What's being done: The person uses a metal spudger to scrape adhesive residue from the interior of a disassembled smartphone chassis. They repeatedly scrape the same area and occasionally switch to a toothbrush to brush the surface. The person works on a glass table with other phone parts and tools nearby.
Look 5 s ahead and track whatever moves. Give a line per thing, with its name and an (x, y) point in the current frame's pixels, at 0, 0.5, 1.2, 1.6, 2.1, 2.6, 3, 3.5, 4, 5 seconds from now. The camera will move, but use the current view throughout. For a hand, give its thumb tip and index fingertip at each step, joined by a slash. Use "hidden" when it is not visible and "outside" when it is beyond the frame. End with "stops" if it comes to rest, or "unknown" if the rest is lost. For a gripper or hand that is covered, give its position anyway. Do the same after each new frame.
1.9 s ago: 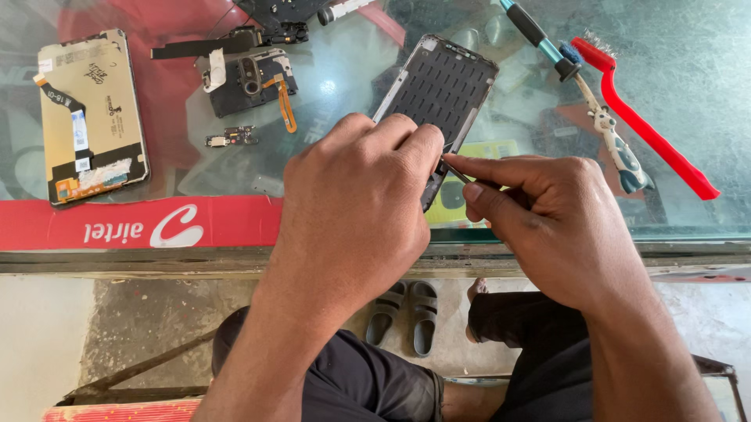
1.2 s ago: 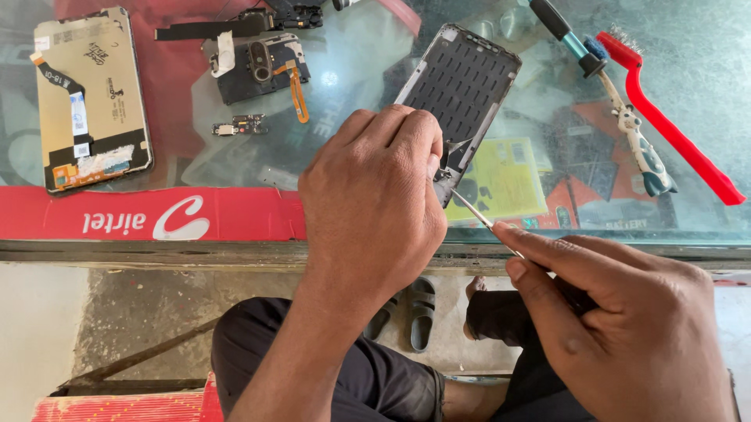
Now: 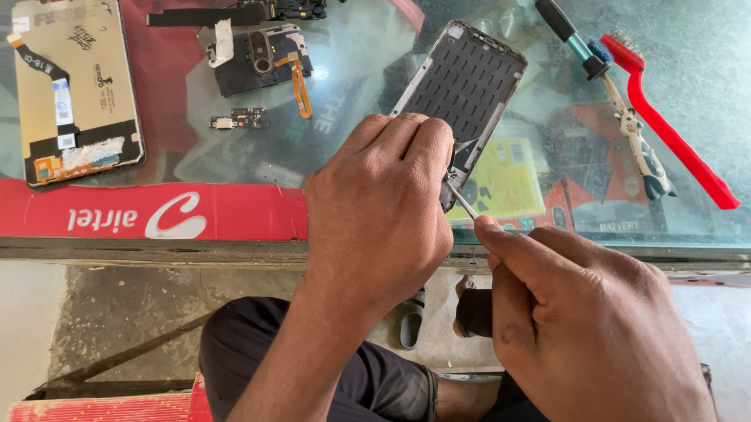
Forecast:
black smartphone chassis: (453, 110) (446, 107) (428, 96) (425, 98) (426, 100) (421, 102) (416, 102) (405, 99) (414, 99) (440, 102)
metal tweezers (spudger): (486, 229) (485, 222) (483, 208) (482, 212) (485, 216) (480, 215) (479, 213) (492, 212) (507, 193) (508, 225)
left hand: (412, 181)/(431, 160) (418, 185)/(435, 155) (454, 216)/(444, 170) (479, 242)/(444, 178) (489, 238)/(451, 186) (477, 233)/(448, 185) (484, 238)/(449, 183) (514, 244)/(444, 183) (519, 248)/(446, 181) (509, 238)/(454, 180)
right hand: (508, 266)/(489, 229) (506, 270)/(490, 227) (496, 244)/(482, 212) (500, 257)/(478, 215) (501, 250)/(485, 215) (499, 253)/(482, 216) (496, 248)/(480, 217) (504, 223)/(485, 203) (514, 205)/(510, 182) (527, 263)/(512, 220)

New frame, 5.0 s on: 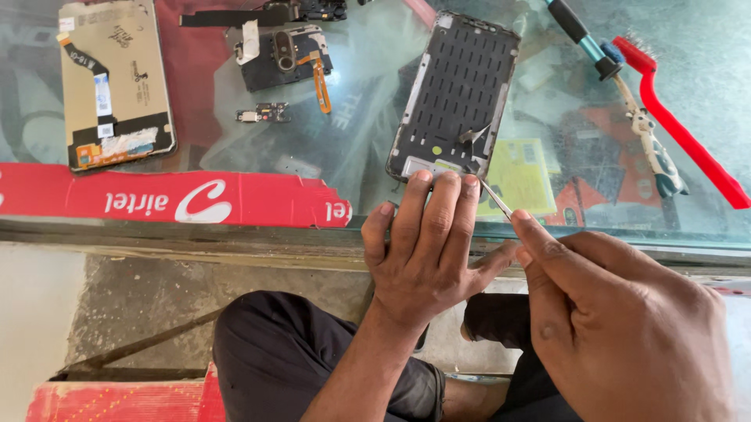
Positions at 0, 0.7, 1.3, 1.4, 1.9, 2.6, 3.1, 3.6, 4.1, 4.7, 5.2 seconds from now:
black smartphone chassis: (454, 102) (454, 102) (448, 107) (450, 108) (442, 108) (460, 103) (451, 101) (450, 104) (446, 106) (438, 104) (440, 103)
metal tweezers (spudger): (519, 224) (516, 221) (514, 222) (515, 222) (512, 217) (545, 179) (527, 212) (518, 212) (513, 208) (524, 176) (499, 147)
left hand: (519, 237)/(466, 179) (519, 241)/(469, 186) (519, 245)/(475, 190) (520, 248)/(477, 193) (519, 250)/(484, 195) (548, 251)/(482, 187) (529, 241)/(475, 183) (530, 244)/(476, 189) (527, 239)/(478, 192) (548, 254)/(477, 185) (551, 248)/(476, 186)
right hand: (537, 262)/(522, 219) (530, 261)/(516, 217) (537, 263)/(522, 214) (539, 263)/(521, 216) (541, 260)/(519, 212) (562, 195)/(545, 166) (551, 233)/(532, 203) (541, 243)/(521, 207) (544, 249)/(513, 206) (570, 189)/(525, 168) (583, 124)/(523, 132)

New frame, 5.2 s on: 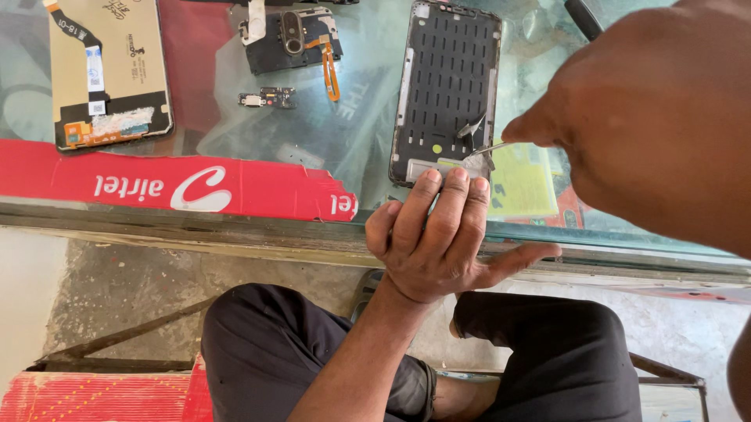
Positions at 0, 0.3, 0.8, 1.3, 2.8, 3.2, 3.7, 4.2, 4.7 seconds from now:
metal tweezers (spudger): (502, 145) (504, 124) (532, 166) (525, 154) (527, 180) (541, 175) (534, 156) (527, 176) (551, 176)
left hand: (550, 250)/(479, 184) (546, 248)/(474, 183) (540, 251)/(475, 183) (534, 255)/(470, 192) (534, 255)/(472, 188) (531, 253)/(476, 185) (539, 257)/(478, 187) stops
right hand: (588, 126)/(526, 131) (545, 109)/(510, 120) (547, 171)/(527, 149) (576, 147)/(549, 149) (533, 176)/(547, 169) (551, 172)/(565, 170) (548, 160)/(562, 152) (536, 169)/(554, 161) (564, 169)/(572, 167)

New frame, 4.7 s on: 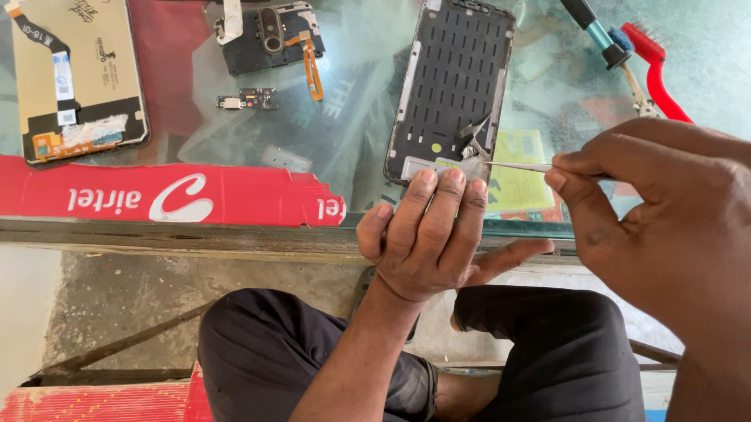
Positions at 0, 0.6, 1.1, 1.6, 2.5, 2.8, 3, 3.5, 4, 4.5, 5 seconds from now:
black smartphone chassis: (451, 96) (449, 94) (440, 94) (446, 95) (443, 115) stops
metal tweezers (spudger): (547, 169) (597, 189) (587, 215) (636, 213) (564, 226) (575, 222) (559, 215) (565, 219) (572, 219) (582, 221) (576, 216)
left hand: (537, 245)/(478, 180) (526, 239)/(477, 185) (536, 247)/(485, 173) (537, 245)/(473, 173) (537, 241)/(504, 169) (548, 247)/(508, 172) (544, 245)/(505, 169) (536, 236)/(504, 172) (515, 204)/(506, 172) (540, 230)/(508, 178) (510, 209)/(509, 175)
right hand: (560, 161)/(568, 159) (586, 181)/(592, 167) (594, 205)/(577, 176) (601, 180)/(595, 166) (542, 197)/(540, 168) (555, 200)/(571, 193) (542, 183)/(555, 187) (554, 191)/(559, 191) (557, 185)/(565, 190) (573, 185)/(582, 197) (563, 185)/(569, 196)

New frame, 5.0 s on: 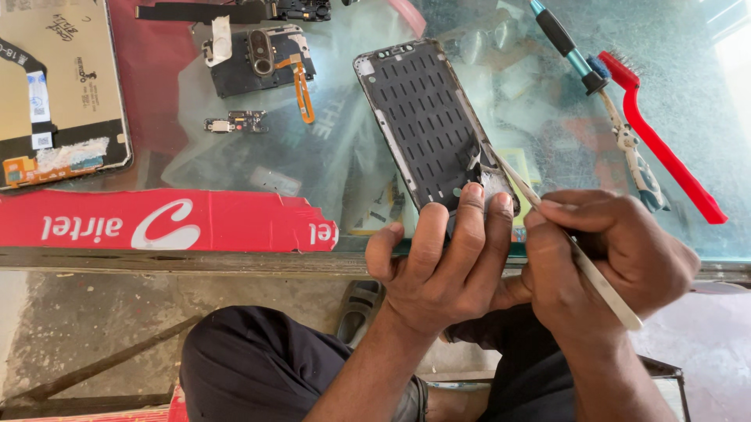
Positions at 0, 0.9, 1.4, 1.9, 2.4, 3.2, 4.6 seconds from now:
metal tweezers (spudger): (561, 232) (564, 241) (548, 231) (543, 229) (533, 213) (522, 163) (554, 242)
left hand: (498, 226)/(496, 192) (526, 249)/(496, 198) (510, 232)/(492, 204) (508, 224)/(496, 200) (512, 244)/(491, 210) (518, 235)/(492, 203) (515, 240)/(490, 196)
right hand: (548, 202)/(554, 213) (550, 208)/(557, 213) (539, 206)/(545, 199) (523, 194)/(531, 199) (513, 179)/(522, 183) (499, 144)/(502, 141) (557, 234)/(564, 236)

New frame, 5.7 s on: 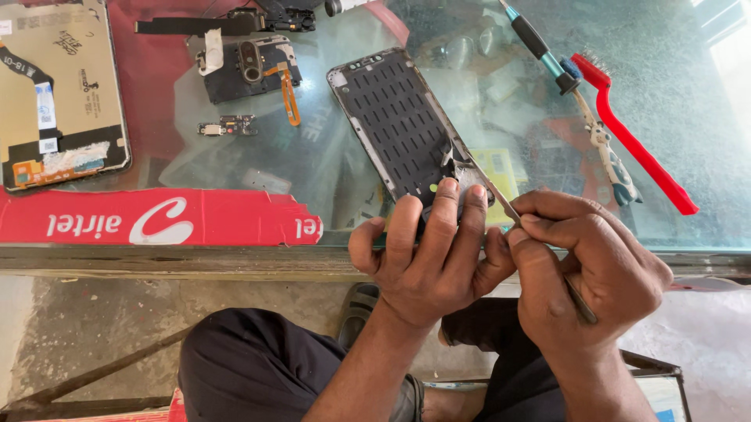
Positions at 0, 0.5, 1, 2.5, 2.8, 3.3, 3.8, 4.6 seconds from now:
metal tweezers (spudger): (526, 232) (520, 228) (525, 235) (528, 251) (514, 235) (532, 256) (518, 230) (537, 248)
right hand: (533, 225)/(534, 226) (530, 224)/(533, 225) (533, 227)/(535, 229) (524, 232)/(534, 237) (512, 229)/(522, 231) (525, 241)/(534, 243) (518, 237)/(525, 239) (537, 237)/(540, 233)

